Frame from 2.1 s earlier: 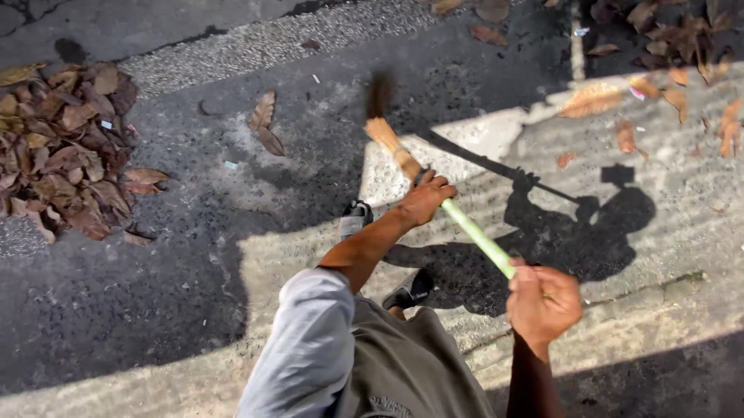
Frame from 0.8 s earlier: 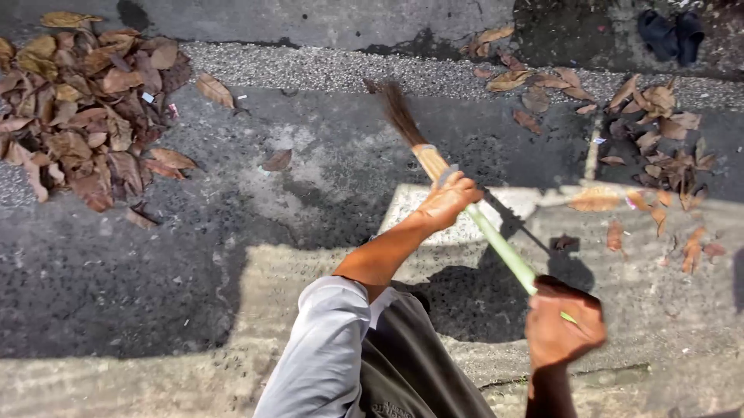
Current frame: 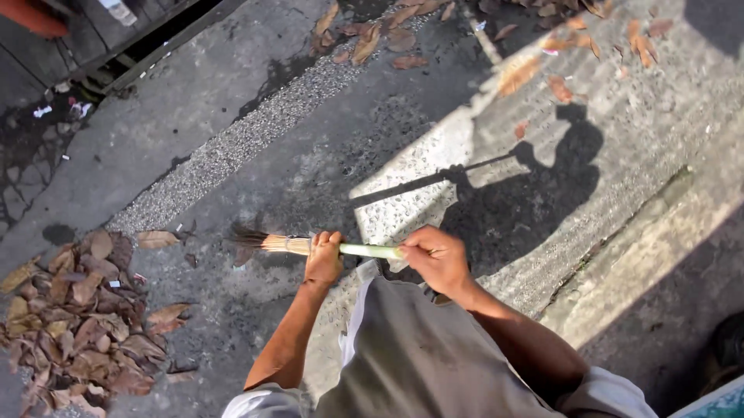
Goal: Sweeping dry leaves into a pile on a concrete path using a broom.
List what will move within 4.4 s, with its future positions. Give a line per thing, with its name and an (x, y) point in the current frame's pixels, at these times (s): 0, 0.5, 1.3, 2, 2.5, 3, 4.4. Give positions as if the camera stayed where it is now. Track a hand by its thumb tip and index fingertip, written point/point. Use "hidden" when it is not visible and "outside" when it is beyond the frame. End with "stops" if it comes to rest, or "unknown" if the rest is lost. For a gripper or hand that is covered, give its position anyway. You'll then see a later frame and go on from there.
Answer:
stick broom with green handle: (344, 247) (451, 245) (652, 285) (709, 252) outside outside outside
left hand: (341, 250)/(346, 238) (432, 243)/(448, 236) (610, 276)/(627, 280) (668, 250)/(678, 253) outside (725, 157)/(726, 162) outside
right hand: (409, 248)/(411, 246) (527, 282)/(533, 280) outside outside outside outside outside

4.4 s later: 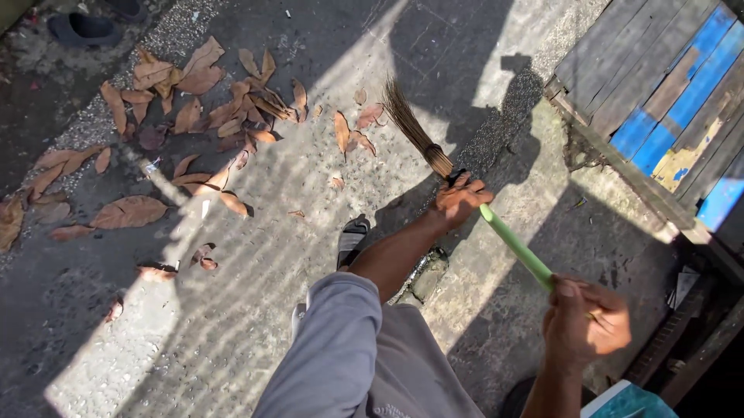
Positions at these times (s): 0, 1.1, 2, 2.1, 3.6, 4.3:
stick broom with green handle: (481, 208) (438, 236) (396, 252) (409, 248) (458, 251) (389, 251)
left hand: (476, 201)/(483, 198) (437, 237)/(445, 233) (369, 238)/(373, 233) (389, 237)/(394, 231) (452, 250)/(458, 248) (378, 248)/(387, 238)
right hand: (577, 282)/(581, 290) (553, 269)/(560, 271) (526, 284)/(530, 289) (545, 288)/(550, 295) (584, 322)/(577, 331) (496, 267)/(503, 269)

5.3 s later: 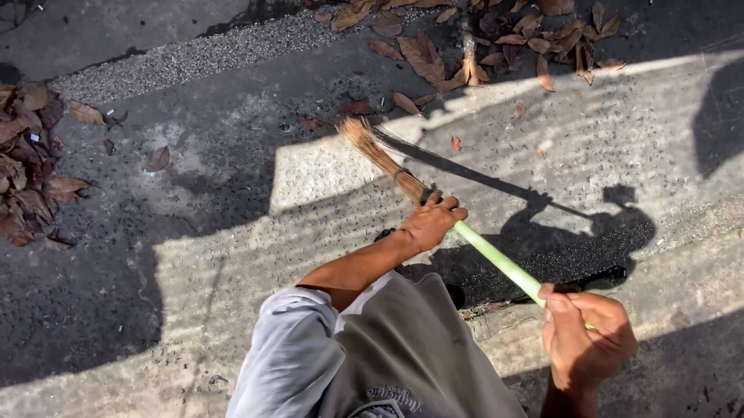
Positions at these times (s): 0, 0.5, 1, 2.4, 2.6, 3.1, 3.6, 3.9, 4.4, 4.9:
stick broom with green handle: (456, 224) (383, 238) (341, 259) (191, 203) (188, 199) (145, 192) (171, 205) (267, 216) (318, 208) (333, 221)
left hand: (440, 224)/(460, 218) (374, 235)/(393, 228) (334, 251)/(354, 247) (210, 203)/(228, 200) (211, 198)/(230, 195) (176, 192)/(188, 188) (199, 206)/(216, 201) (292, 212)/(307, 213) (323, 207)/(340, 206) (336, 221)/(351, 219)
right hand: (552, 297)/(562, 297) (452, 306)/(459, 300) (400, 318)/(406, 316) (204, 280)/(207, 277) (194, 266)/(193, 269) (149, 245)/(147, 242) (177, 263)/(180, 259) (232, 311)/(237, 315) (363, 296)/(365, 301) (396, 296)/(405, 294)

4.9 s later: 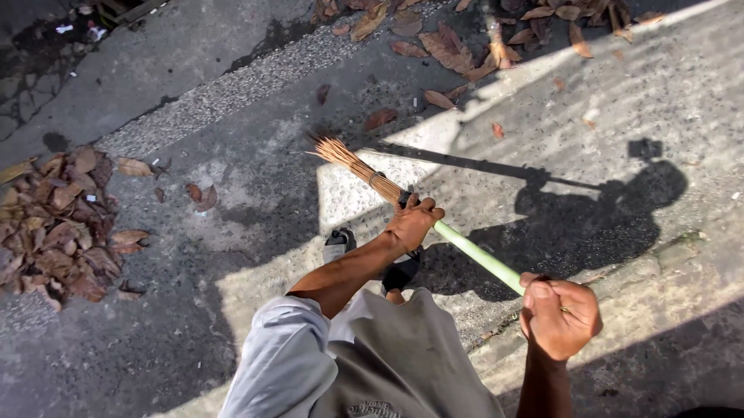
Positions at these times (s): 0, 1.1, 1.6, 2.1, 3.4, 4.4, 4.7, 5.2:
stick broom with green handle: (436, 224) (452, 218) (351, 237) (280, 244) (225, 231) (260, 250) (273, 261) (358, 266)
left hand: (424, 224)/(440, 219) (445, 212)/(457, 209) (350, 234)/(369, 225) (292, 241)/(302, 234) (248, 231)/(256, 223) (268, 246)/(284, 238) (284, 251)/(301, 244) (357, 252)/(374, 254)
right hand: (545, 287)/(556, 283) (535, 305)/(537, 314) (444, 311)/(451, 312) (343, 274)/(348, 272) (261, 267)/(265, 264) (299, 326)/(303, 323) (310, 302)/(315, 288) (380, 355)/(390, 357)

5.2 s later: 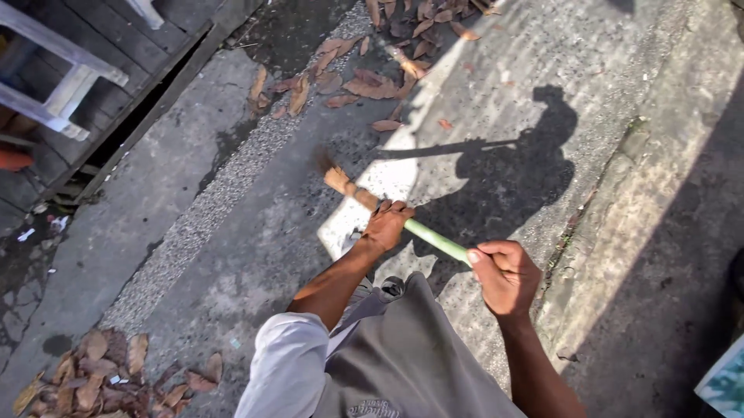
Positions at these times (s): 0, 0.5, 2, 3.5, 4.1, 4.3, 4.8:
stick broom with green handle: (407, 223) (519, 214) (546, 99) (370, 209) (409, 227) (367, 265) (362, 266)
left hand: (395, 229)/(409, 222) (509, 207)/(509, 210) (515, 127)/(526, 115) (373, 204)/(380, 191) (410, 227)/(419, 208) (371, 268)/(376, 247) (365, 261)/(372, 246)
right hand: (475, 255)/(484, 249) (636, 276)/(639, 281) (694, 58)/(701, 63) (442, 209)/(444, 206) (496, 216)/(502, 214) (436, 251)/(438, 247) (418, 273)/(417, 268)

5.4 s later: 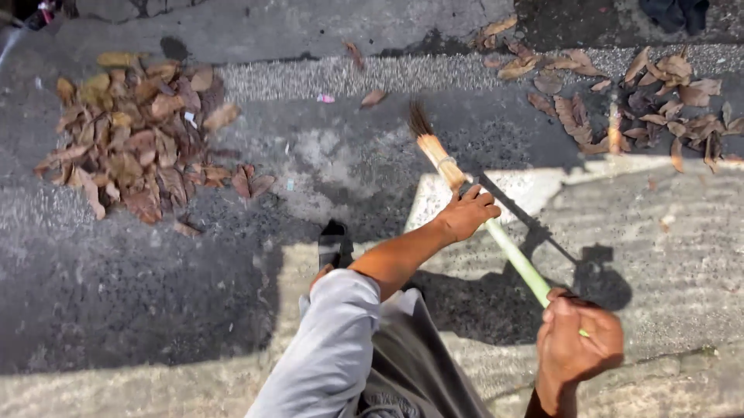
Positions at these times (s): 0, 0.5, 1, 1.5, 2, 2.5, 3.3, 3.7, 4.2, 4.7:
stick broom with green handle: (488, 221) (451, 230) (428, 191) (403, 200) (428, 202) (407, 234) (482, 247) (502, 259) (611, 307) (673, 280)
large broad dry leaf: (571, 118) (571, 118) (571, 118) (571, 118) (571, 118) (571, 118) (571, 118) (571, 118) (514, 135) (483, 114)
left hand: (474, 221)/(492, 218) (436, 222)/(452, 219) (422, 196)/(438, 184) (397, 200)/(414, 189) (410, 206)/(429, 198) (389, 227)/(405, 223) (456, 235)/(479, 243) (492, 258)/(501, 264) (574, 291)/(577, 292) (609, 265)/(621, 265)
right hand: (563, 299)/(573, 301) (574, 296)/(583, 298) (524, 239)/(527, 241) (487, 241)/(486, 242) (520, 265)/(525, 266) (492, 283)/(494, 275) (542, 344)/(550, 346) (553, 354)/(560, 358) outside outside

